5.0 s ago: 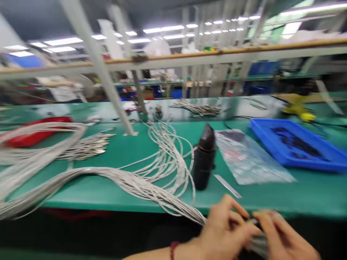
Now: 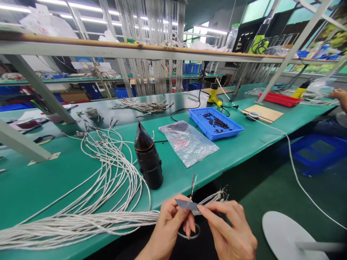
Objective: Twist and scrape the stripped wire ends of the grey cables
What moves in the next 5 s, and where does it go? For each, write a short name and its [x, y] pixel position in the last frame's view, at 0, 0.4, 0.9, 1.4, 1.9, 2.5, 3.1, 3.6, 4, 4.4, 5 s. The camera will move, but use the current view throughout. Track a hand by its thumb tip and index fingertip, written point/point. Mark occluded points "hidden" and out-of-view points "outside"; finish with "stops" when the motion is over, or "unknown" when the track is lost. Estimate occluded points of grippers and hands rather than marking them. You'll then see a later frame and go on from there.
flat metal scraping blade: [187, 205] [187, 205] [186, 205] [185, 205] [187, 206] [194, 201] [194, 202] [194, 202] [193, 204] [193, 204] [205, 195]
grey cable with stripped end: [191, 197] [192, 199] [192, 199] [191, 200] [193, 201] [195, 208] [196, 209] [197, 209] [196, 211] [196, 212] [189, 198]
left hand: [191, 202]/[195, 211] [192, 205]/[195, 211] [193, 205]/[195, 218] [192, 206]/[193, 223] [193, 206]/[193, 223] [194, 207]/[191, 229] [196, 209]/[191, 231] [197, 210]/[191, 233] [196, 209]/[188, 235] [196, 211]/[187, 238] [190, 201]/[190, 219]
right hand: [210, 213]/[201, 209] [210, 210]/[201, 208] [209, 212]/[199, 208] [211, 212]/[199, 209] [210, 212]/[200, 209] [210, 210]/[200, 201] [209, 210]/[201, 203] [210, 212]/[202, 203] [210, 212]/[202, 204] [209, 213]/[200, 205] [218, 208]/[214, 195]

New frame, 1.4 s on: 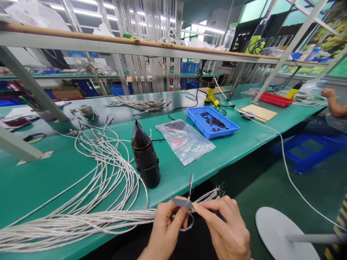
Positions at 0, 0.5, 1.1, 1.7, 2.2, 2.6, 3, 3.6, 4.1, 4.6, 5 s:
flat metal scraping blade: [183, 203] [184, 203] [191, 199] [191, 199] [191, 199] [190, 201] [190, 202] [202, 192] [194, 204] stops
grey cable with stripped end: [189, 198] [190, 199] [192, 206] [193, 206] [194, 207] [194, 208] [193, 209] [187, 195] [188, 196] stops
left hand: [189, 203]/[191, 220] [191, 203]/[190, 220] [191, 204]/[188, 226] [193, 206]/[189, 228] [194, 207]/[189, 229] [193, 207]/[186, 232] [193, 208]/[184, 235] [188, 199]/[187, 217] [189, 200]/[189, 218] [189, 202]/[190, 219] [189, 191]/[194, 207]
right hand: [208, 209]/[196, 206] [207, 209]/[197, 206] [207, 207]/[197, 198] [206, 207]/[199, 200] [206, 208]/[199, 200] [207, 208]/[199, 201] [206, 210]/[198, 202] [215, 205]/[211, 192] [213, 212]/[208, 212] [215, 217]/[206, 215] [216, 217]/[206, 216]

